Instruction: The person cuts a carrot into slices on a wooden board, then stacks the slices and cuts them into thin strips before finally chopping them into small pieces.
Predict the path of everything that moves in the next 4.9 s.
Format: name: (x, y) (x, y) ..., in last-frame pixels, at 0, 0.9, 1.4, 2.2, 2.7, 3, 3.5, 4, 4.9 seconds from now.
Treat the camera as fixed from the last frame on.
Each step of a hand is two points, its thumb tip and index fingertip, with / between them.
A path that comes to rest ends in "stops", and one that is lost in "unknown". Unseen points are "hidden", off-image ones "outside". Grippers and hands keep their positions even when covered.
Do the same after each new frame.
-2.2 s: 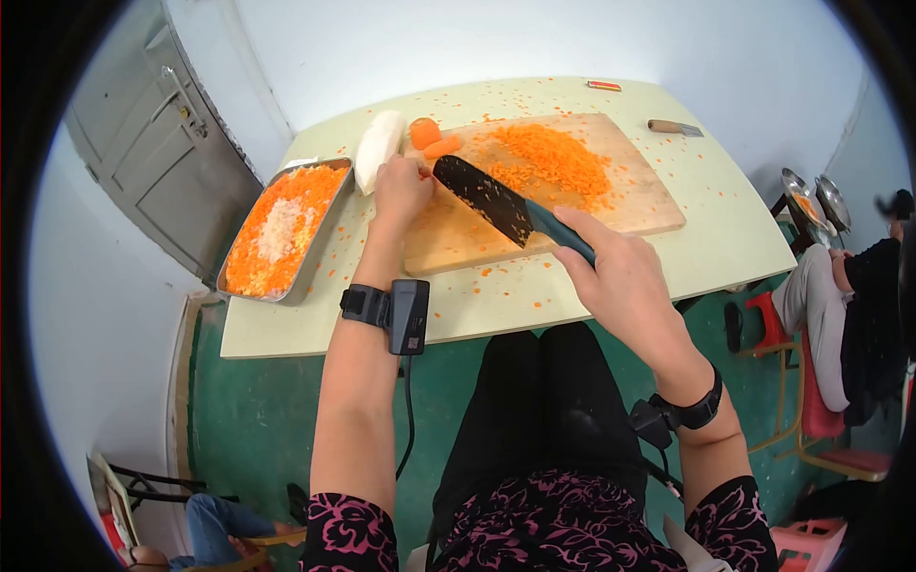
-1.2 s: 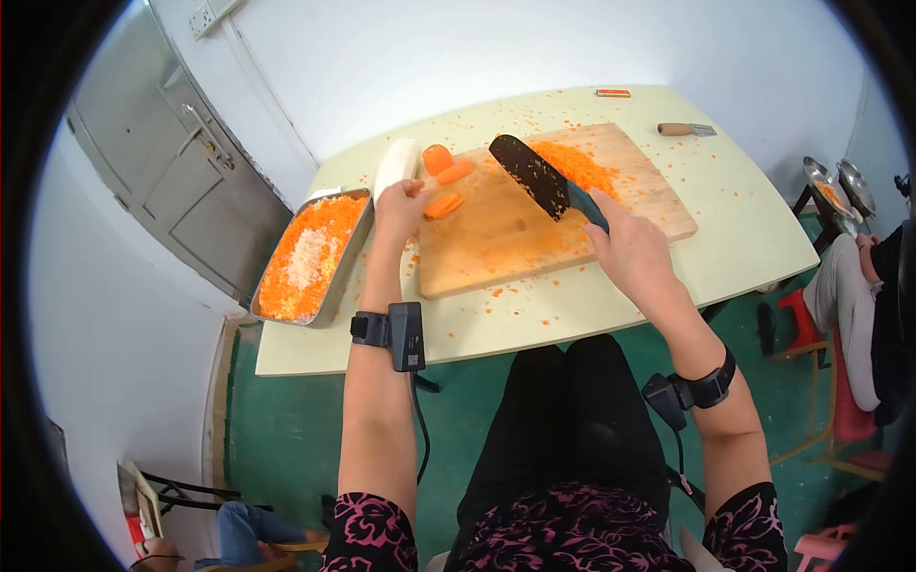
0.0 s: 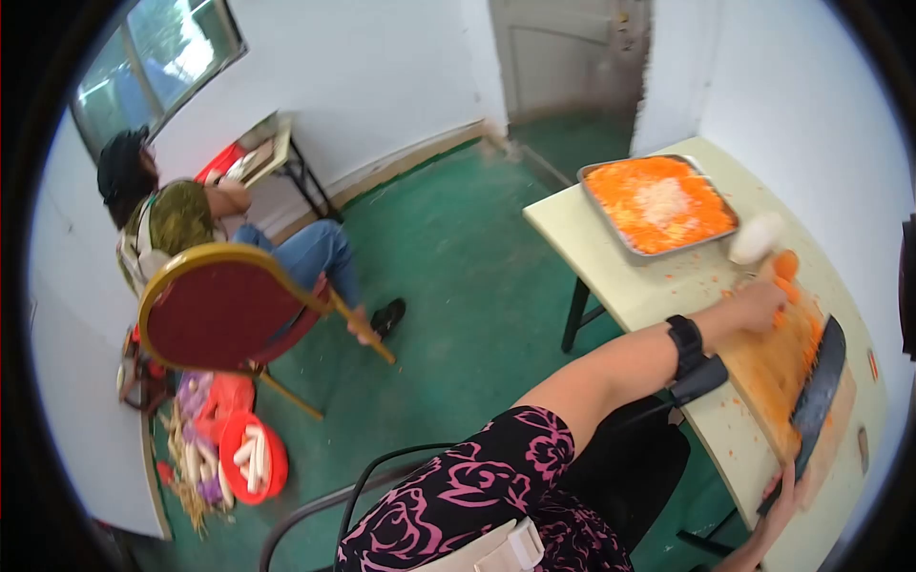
black cleaver with teal handle: (814, 400) (852, 385) (821, 373) (814, 378) (816, 378) (815, 378) (817, 378) (818, 381) (820, 385)
stack of carrot slices: (777, 316) (770, 327) (782, 336) (771, 346) (779, 344) (770, 341) (763, 342) (762, 344) (784, 372)
left hand: (769, 321)/(777, 313) (763, 331)/(767, 327) (762, 334)/(777, 320) (755, 335)/(765, 333) (766, 330)/(777, 328) (755, 341)/(768, 333) (749, 338)/(761, 338) (746, 331)/(764, 332) (771, 335)/(789, 332)
right hand: (794, 462)/(795, 456) (824, 456)/(837, 437) (827, 426)/(828, 424) (817, 434)/(822, 421) (818, 430)/(822, 426) stops

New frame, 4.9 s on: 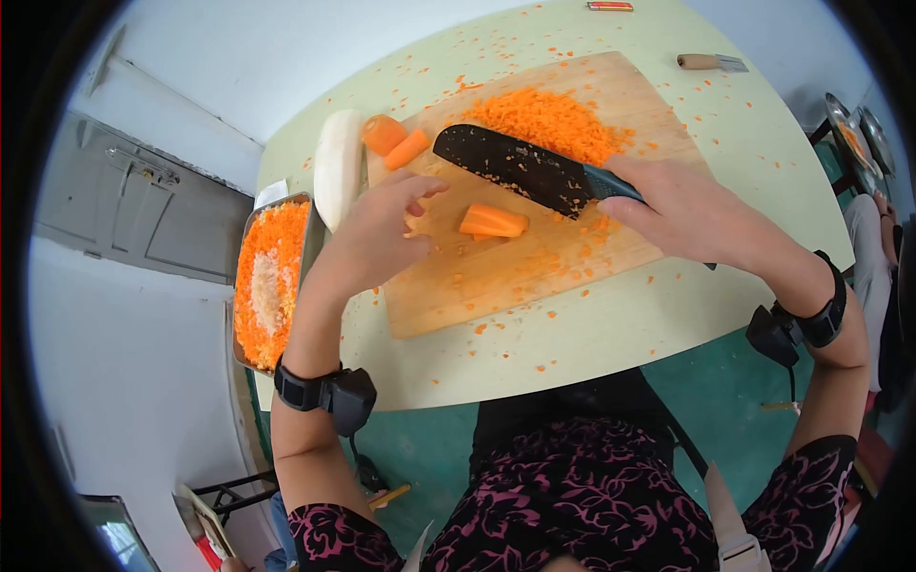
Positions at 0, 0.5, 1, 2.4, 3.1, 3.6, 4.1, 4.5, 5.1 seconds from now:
black cleaver with teal handle: (541, 173) (545, 178) (513, 198) (504, 186) (508, 188) (496, 184) (503, 187) (478, 180) (492, 186)
left hand: (422, 241)/(438, 197) (470, 230)/(481, 209) (486, 231)/(486, 218) (491, 234)/(500, 218) (485, 245)/(498, 217) stops
right hand: (612, 204)/(629, 197) (617, 211)/(628, 197) (604, 267)/(599, 240) (613, 264)/(557, 190) (610, 248)/(545, 187) (605, 250)/(536, 188) (609, 248)/(543, 185) (576, 234)/(509, 180) (597, 250)/(530, 194)

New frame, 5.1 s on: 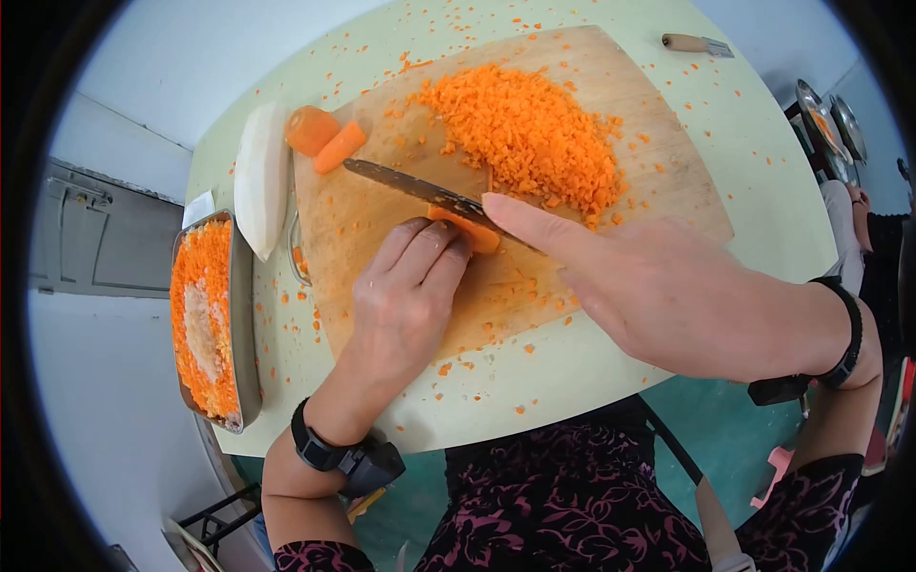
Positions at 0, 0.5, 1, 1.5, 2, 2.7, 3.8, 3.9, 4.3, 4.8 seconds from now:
black cleaver with teal handle: (451, 202) (450, 208) (439, 204) (431, 197) (455, 214) (442, 183) (410, 199) (417, 197) (436, 216) (455, 224)
right hand: (593, 284)/(505, 211) (600, 290)/(510, 212) (596, 282)/(498, 210) (579, 270)/(502, 193) (607, 295)/(519, 214) (571, 258)/(495, 182) (524, 253)/(435, 183) (529, 243)/(443, 173) (573, 291)/(492, 214) (604, 310)/(523, 227)

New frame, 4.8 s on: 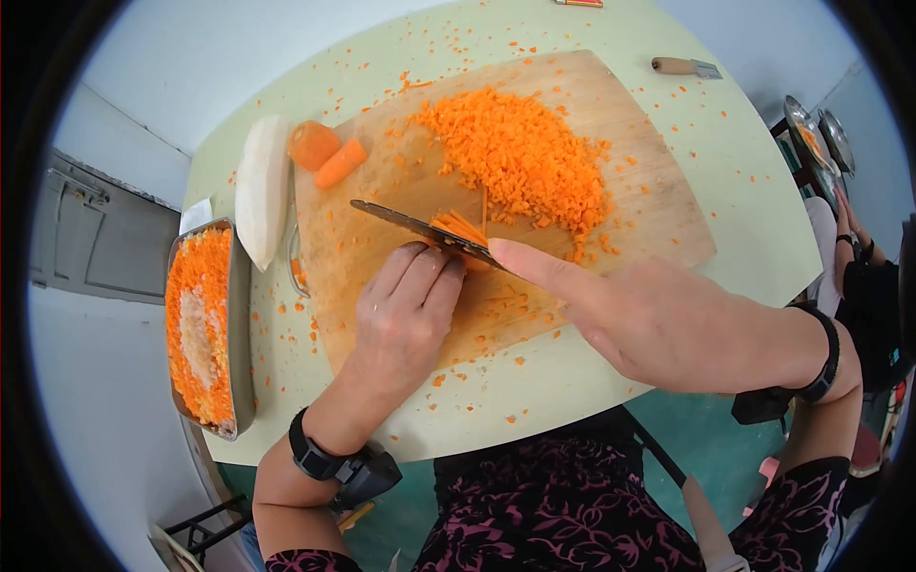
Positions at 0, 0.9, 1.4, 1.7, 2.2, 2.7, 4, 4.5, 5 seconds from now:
black cleaver with teal handle: (454, 242) (439, 238) (441, 239) (421, 227) (450, 240) (471, 256) (433, 236) (442, 241) (442, 245)
right hand: (591, 322)/(516, 245) (562, 316)/(490, 236) (569, 309)/(490, 231) (526, 277)/(466, 211) (564, 314)/(501, 234) (587, 344)/(528, 265) (544, 305)/(471, 230) (567, 313)/(506, 243) (580, 323)/(503, 245)

